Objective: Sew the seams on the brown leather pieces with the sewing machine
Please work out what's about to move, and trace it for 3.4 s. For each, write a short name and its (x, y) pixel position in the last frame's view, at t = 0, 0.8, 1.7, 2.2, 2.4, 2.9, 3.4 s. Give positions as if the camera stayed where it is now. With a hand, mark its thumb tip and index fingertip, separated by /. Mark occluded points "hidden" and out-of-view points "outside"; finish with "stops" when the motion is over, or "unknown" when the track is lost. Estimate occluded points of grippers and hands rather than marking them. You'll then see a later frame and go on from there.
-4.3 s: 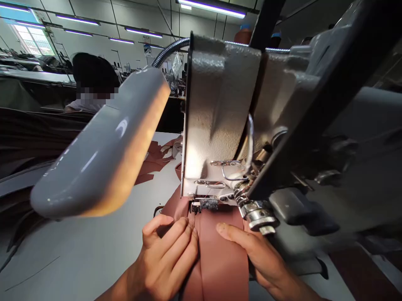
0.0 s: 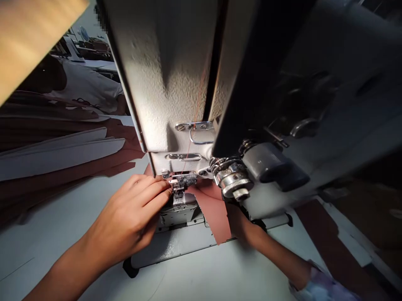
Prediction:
brown leather piece: (202, 197) (206, 197) (165, 188) (169, 189) (181, 194) (206, 197) (157, 175)
left hand: (158, 203)/(174, 199) (155, 213)/(176, 198) (144, 214)/(167, 195) (144, 211)/(170, 200) (145, 210)/(168, 200) (143, 211)/(169, 199) (142, 213)/(167, 197)
right hand: (212, 215)/(213, 216) (237, 220)/(233, 220) (182, 211)/(170, 205) (183, 213)/(170, 205) (184, 224)/(175, 219) (190, 220)/(180, 218) (191, 209)/(191, 194)

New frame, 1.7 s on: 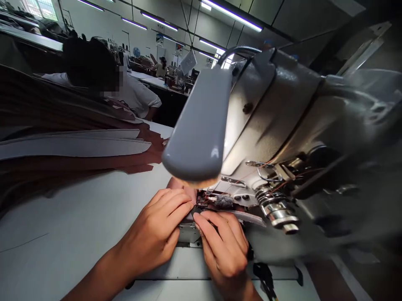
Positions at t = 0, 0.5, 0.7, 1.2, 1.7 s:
brown leather piece: (195, 199) (199, 201) (209, 209) (233, 219) (187, 185)
right hand: (206, 226)/(198, 217) (205, 228)/(198, 217) (206, 240)/(200, 232) (212, 238)/(204, 233) (209, 227)/(213, 211)

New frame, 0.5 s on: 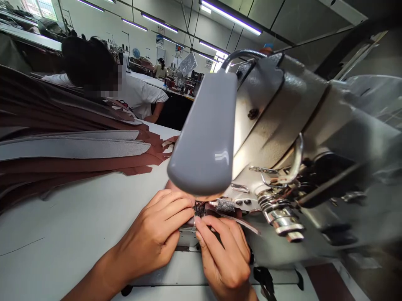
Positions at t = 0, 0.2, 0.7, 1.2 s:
brown leather piece: (200, 205) (210, 213) (235, 224) (187, 188)
right hand: (206, 233)/(199, 222) (208, 245)/(200, 237) (214, 243)/(205, 238) (210, 231)/(214, 215)

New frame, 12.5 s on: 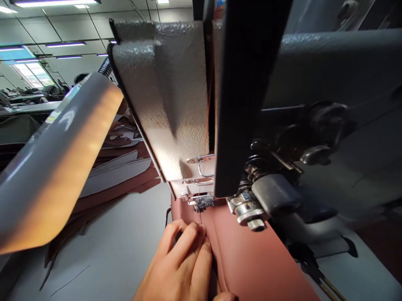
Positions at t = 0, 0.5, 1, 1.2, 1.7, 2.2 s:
brown leather piece: (236, 255) (235, 251) (223, 242) (220, 238) (215, 237) (214, 238)
left hand: (239, 300)/(218, 250) (224, 267)/(214, 240) (220, 283)/(214, 242) (219, 281)/(212, 239) (204, 274)/(205, 235) (186, 259)/(198, 227)

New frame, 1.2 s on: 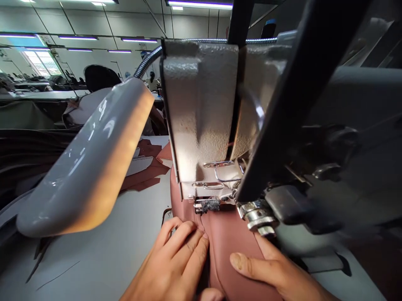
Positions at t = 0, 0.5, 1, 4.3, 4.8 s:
brown leather piece: (221, 242) (216, 241) (214, 242) (215, 219) (228, 223)
left hand: (220, 285)/(214, 242) (205, 276)/(206, 238) (185, 260)/(199, 230) (182, 220)/(195, 223) (176, 221)/(193, 218)
right hand: (233, 255)/(219, 225) (231, 252)/(219, 238) (223, 253)/(214, 230) unknown

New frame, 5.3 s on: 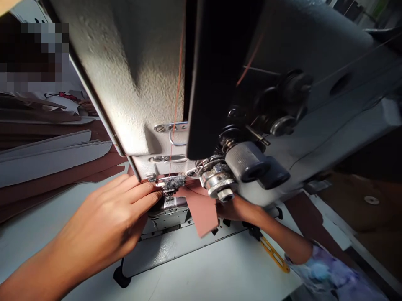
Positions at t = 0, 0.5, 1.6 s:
brown leather piece: (193, 201) (179, 191) (138, 174)
left hand: (141, 208)/(157, 205) (137, 209)/(159, 206) (128, 227)/(156, 218)

